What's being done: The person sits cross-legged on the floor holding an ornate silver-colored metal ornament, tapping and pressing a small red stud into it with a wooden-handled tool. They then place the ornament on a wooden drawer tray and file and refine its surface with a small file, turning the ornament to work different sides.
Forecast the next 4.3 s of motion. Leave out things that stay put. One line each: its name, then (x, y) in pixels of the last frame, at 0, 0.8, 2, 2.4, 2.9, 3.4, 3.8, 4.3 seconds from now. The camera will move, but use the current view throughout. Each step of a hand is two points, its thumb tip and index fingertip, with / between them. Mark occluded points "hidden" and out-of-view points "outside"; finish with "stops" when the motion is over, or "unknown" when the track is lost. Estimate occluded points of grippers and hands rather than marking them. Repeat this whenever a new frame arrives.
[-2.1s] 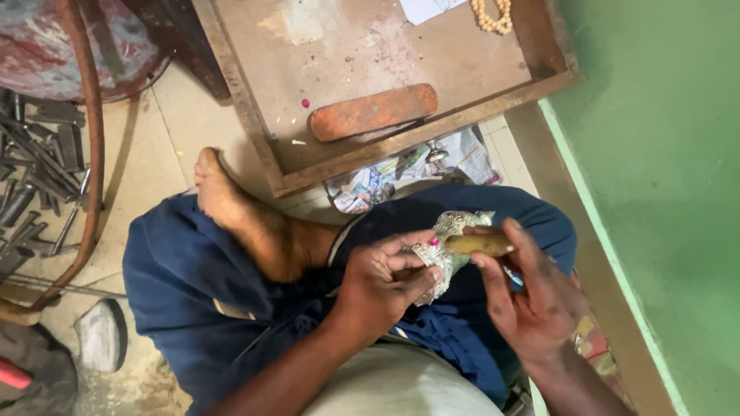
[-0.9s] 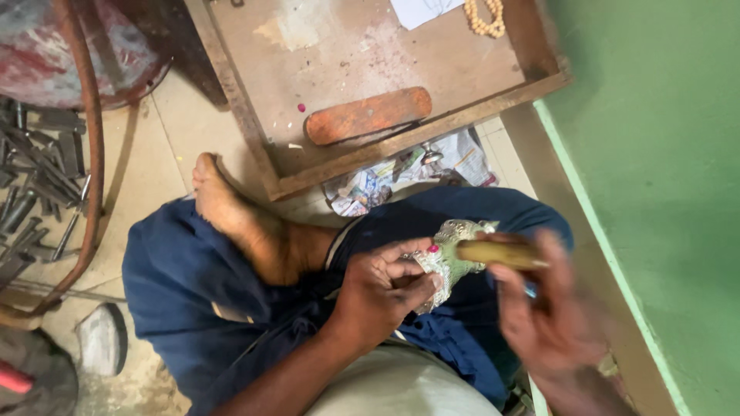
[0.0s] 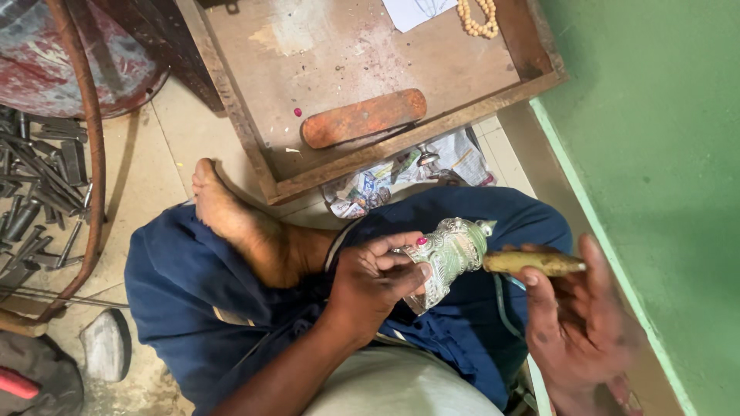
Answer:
ornate silver ornament with red stone: (445, 257) (450, 258) (450, 255) (447, 255) (444, 257) (439, 257) (430, 256) (428, 257)
short tapered wooden stick tool: (532, 263) (493, 338) (477, 340) (474, 340) (533, 245) (457, 245) (448, 242) (446, 241)
left hand: (426, 269)/(423, 240) (429, 289)/(430, 252) (430, 287)/(429, 253) (425, 288)/(428, 257) (424, 288)/(425, 262) (417, 262)/(420, 252) (412, 257)/(416, 249) (408, 255)/(413, 249)
right hand: (533, 276)/(585, 237) (487, 341)/(495, 287) (468, 353)/(462, 306) (469, 355)/(463, 309) (538, 259)/(569, 213) (460, 256)/(483, 224) (449, 251)/(467, 221) (457, 253)/(467, 226)

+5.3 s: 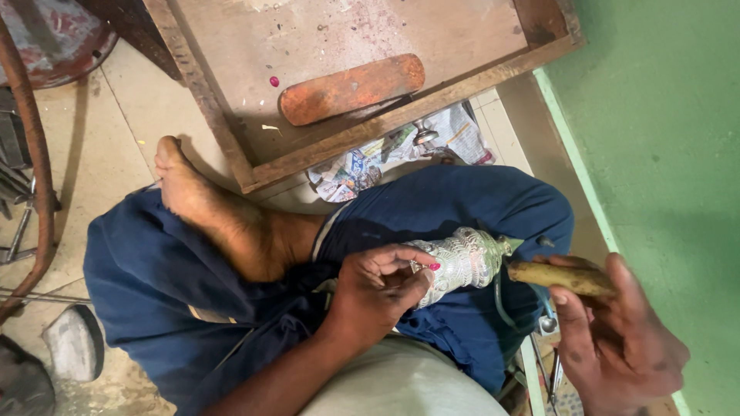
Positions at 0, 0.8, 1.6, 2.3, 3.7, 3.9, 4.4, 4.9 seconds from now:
ornate silver ornament with red stone: (458, 262) (459, 262) (461, 267) (454, 269) (472, 270) (478, 277) (481, 275) (468, 269)
short tapered wooden stick tool: (560, 278) (544, 290) (527, 283) (482, 276) (554, 291) (620, 310) (566, 341) (479, 352)
left hand: (426, 282)/(433, 269) (430, 277)/(432, 265) (438, 264)/(449, 252) (434, 264)/(447, 252) (442, 266)/(453, 252) (448, 273)/(458, 260) (450, 279)/(459, 264) (440, 294)/(451, 281)
right hand: (562, 293)/(614, 252) (541, 302)/(583, 260) (519, 295)/(584, 271) (510, 300)/(532, 268) (533, 306)/(598, 269) (607, 331)/(730, 322) (550, 355)/(613, 315) (465, 371)/(477, 312)

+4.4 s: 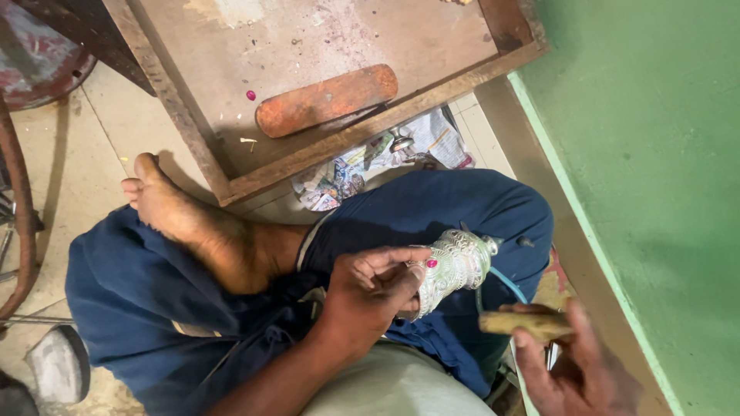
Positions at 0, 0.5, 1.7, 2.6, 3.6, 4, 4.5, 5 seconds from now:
short tapered wooden stick tool: (527, 324) (455, 342) (469, 334) (453, 333) (545, 276) (510, 279) (492, 276) (560, 297)
left hand: (419, 272)/(428, 257) (411, 287)/(422, 273) (428, 271)/(424, 262) (430, 259)/(440, 255) (432, 256)/(444, 253) (439, 264)/(445, 252) (436, 270)/(442, 259) (432, 273)/(440, 263)
right hand: (515, 339)/(566, 296) (442, 361)/(452, 303) (460, 355)/(461, 304) (455, 358)/(459, 325) (535, 292)/(584, 235) (507, 289)/(569, 245) (493, 293)/(534, 260) (552, 317)/(634, 288)

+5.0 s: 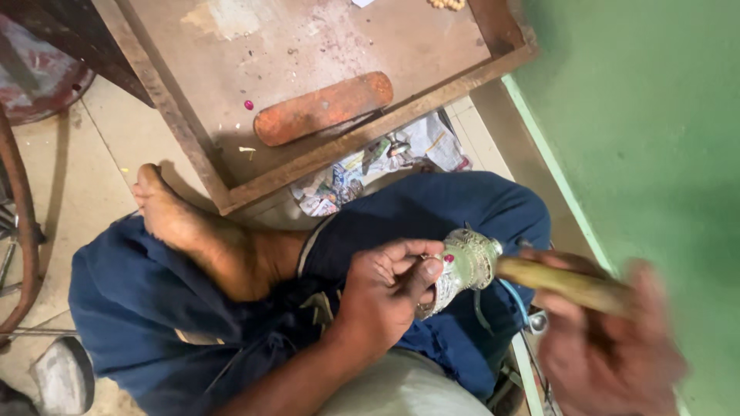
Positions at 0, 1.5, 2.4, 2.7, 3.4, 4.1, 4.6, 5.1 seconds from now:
short tapered wooden stick tool: (563, 285) (602, 311) hidden hidden (462, 356) (465, 356) (465, 354) (470, 351)
left hand: (437, 267)/(444, 257) (436, 271)/(445, 259) (425, 281)/(437, 274) (425, 287)/(434, 276) (424, 289)/(432, 279) (426, 291)/(431, 281) (423, 291)/(428, 278) (421, 274)/(430, 262)
right hand: (556, 306)/(636, 273) (555, 301)/(576, 253) (456, 379)/(449, 324) (454, 378)/(445, 319) (460, 382)/(450, 320) (462, 382)/(450, 320) (467, 385)/(456, 322) (477, 382)/(468, 318)

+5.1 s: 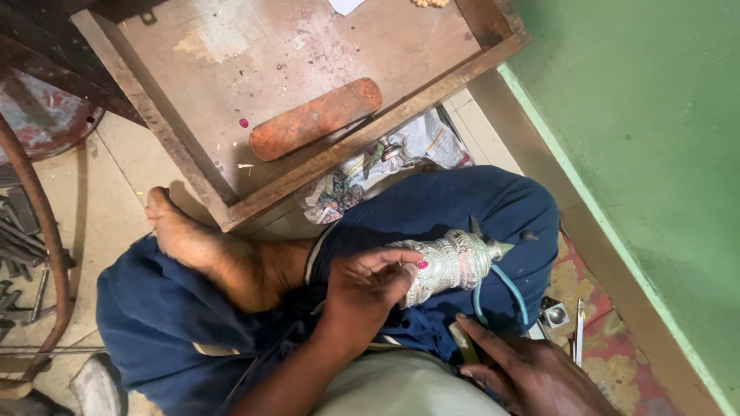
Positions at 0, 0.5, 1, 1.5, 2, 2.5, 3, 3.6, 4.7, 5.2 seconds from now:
ornate silver ornament with red stone: (444, 263) (454, 271) (368, 285) (307, 276) (330, 259) (236, 157) outside (291, 30) (246, 28) (220, 22)
small metal file: hidden hidden hidden hidden hidden (560, 177) (360, 3) outside (252, 65) (243, 66)
left hand: (412, 275)/(421, 263) (420, 276)/(423, 250) (318, 272)/(308, 241) (267, 254)/(252, 232) (304, 289)/(294, 269) (199, 234)/(173, 219) (190, 57)/(168, 38) (278, 63)/(266, 52) (235, 58)/(231, 61) (211, 52)/(209, 51)
right hand: (474, 378)/(463, 315) (504, 360)/(501, 305) (699, 300)/(692, 290) (547, 347)/(545, 332) (559, 312)/(557, 303) (523, 185)/(537, 142) (387, 32)/outside outside (296, 109)/(273, 72) (290, 115)/(260, 71)

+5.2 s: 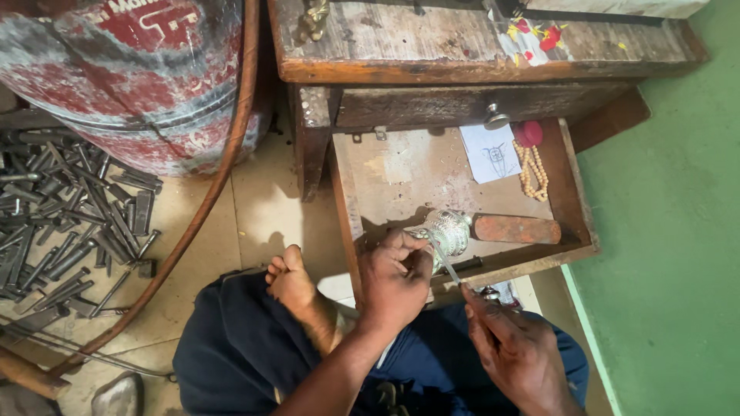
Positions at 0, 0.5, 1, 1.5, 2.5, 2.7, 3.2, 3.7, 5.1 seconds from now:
ornate silver ornament with red stone: (441, 236) (437, 233) (428, 224) (436, 223) (441, 225) (444, 224) (449, 226) (459, 225) (467, 230)
small metal file: (451, 272) (444, 267) (431, 252) (440, 257) (510, 229) (497, 229) (484, 211) (519, 226) (512, 258)
left hand: (425, 248)/(423, 246) (423, 250)/(423, 246) (415, 241)/(415, 239) (421, 241)/(422, 238) (429, 243)/(427, 240) (428, 242)/(427, 241) (436, 244)/(433, 235) (443, 240)/(440, 234) (453, 251)/(449, 237)
right hand: (473, 316)/(469, 286) (462, 317)/(456, 286) (451, 298)/(442, 269) (456, 301)/(449, 272) (523, 279)/(520, 251) (511, 278)/(503, 257) (482, 254)/(480, 234) (512, 269)/(512, 251) (522, 301)/(527, 268)

